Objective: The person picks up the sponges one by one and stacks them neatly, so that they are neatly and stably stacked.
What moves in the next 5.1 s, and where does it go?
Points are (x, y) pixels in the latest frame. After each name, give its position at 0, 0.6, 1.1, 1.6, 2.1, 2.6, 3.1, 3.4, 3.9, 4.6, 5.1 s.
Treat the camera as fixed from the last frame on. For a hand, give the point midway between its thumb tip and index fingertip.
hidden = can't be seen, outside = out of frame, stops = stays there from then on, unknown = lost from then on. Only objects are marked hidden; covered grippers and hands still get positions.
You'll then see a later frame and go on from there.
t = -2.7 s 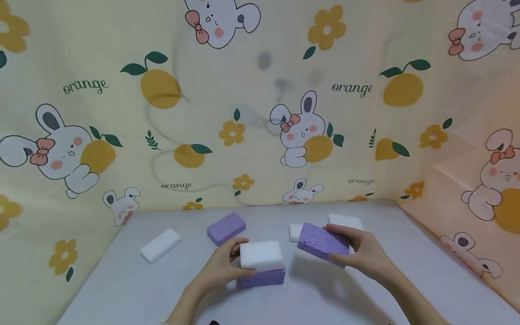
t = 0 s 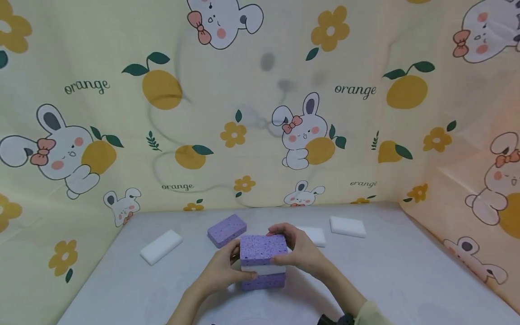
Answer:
white sponge: (161, 246) (161, 246) (161, 246) (161, 246) (161, 246) (161, 246) (161, 247) (159, 242) (161, 228) (177, 220) (189, 219)
left hand: (259, 257) (258, 256) (246, 258) (185, 247) (154, 249) (151, 252) (152, 253) (149, 250) (152, 236) (164, 228) (174, 226)

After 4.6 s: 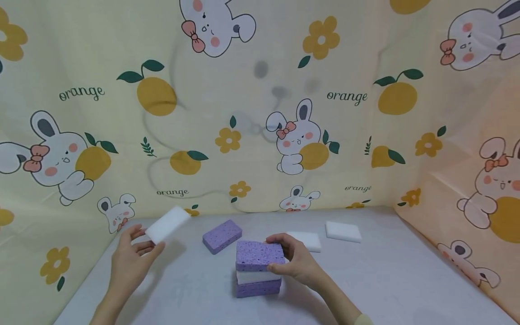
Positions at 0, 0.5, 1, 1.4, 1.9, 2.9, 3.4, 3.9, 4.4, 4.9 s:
purple sponge: (260, 255) (259, 255) (260, 254) (260, 255) (260, 255) (259, 262) stops
white sponge: (168, 225) (179, 223) (180, 226) (183, 226) (207, 225) (256, 240) (259, 243) stops
left hand: (158, 233) (168, 231) (170, 233) (172, 233) (195, 233) (244, 238) stops

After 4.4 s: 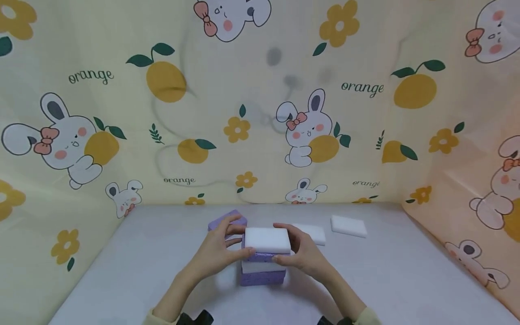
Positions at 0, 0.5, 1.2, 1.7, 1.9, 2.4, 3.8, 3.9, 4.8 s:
white sponge: (311, 234) (311, 234) (311, 234) (311, 234) (311, 234) (307, 235) (305, 233) (304, 232) (297, 231)
right hand: (278, 241) (278, 241) (307, 230) (319, 230) (325, 228) (324, 232) (322, 233) (321, 232) (315, 231)

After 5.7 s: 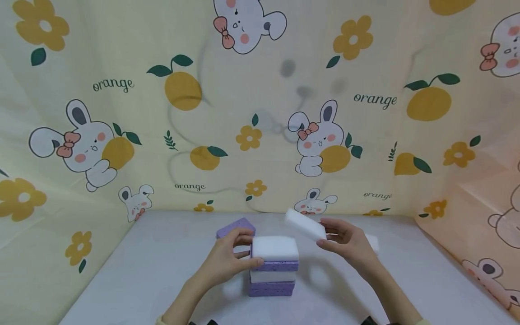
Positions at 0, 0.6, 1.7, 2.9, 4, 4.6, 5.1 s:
white sponge: (306, 225) (281, 238) (275, 241) stops
left hand: (262, 246) (263, 246) (263, 246) (259, 248) (230, 229) (231, 236) (230, 237)
right hand: (323, 231) (302, 240) (296, 238) (298, 241) stops

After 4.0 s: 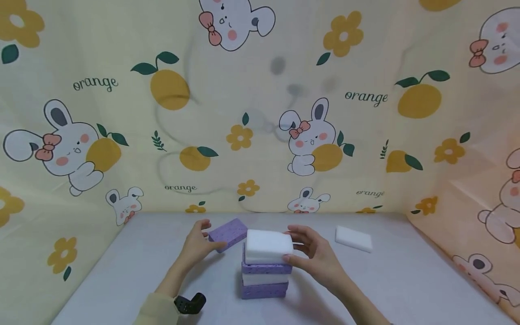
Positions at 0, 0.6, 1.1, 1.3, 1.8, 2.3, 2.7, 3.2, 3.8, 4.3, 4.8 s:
white sponge: (269, 243) (269, 243) (269, 242) (269, 242) (269, 243) (269, 242) (269, 243) (270, 243) (270, 243) (271, 253) (268, 255)
purple sponge: (228, 234) (228, 234) (228, 235) (227, 235) (227, 235) (227, 235) (226, 232) (230, 218) (246, 207) (276, 231) (270, 236)
left hand: (222, 230) (223, 237) (223, 238) (223, 239) (222, 239) (222, 238) (221, 234) (220, 223) (232, 213) (260, 228) (257, 232)

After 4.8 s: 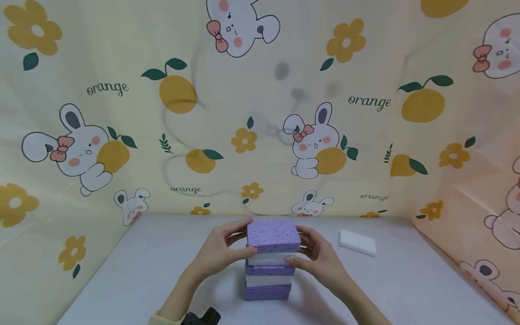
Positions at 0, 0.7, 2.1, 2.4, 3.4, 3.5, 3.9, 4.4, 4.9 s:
right hand: (295, 242) (294, 241) (308, 240) (345, 224) (372, 236) (372, 237) (371, 241) stops

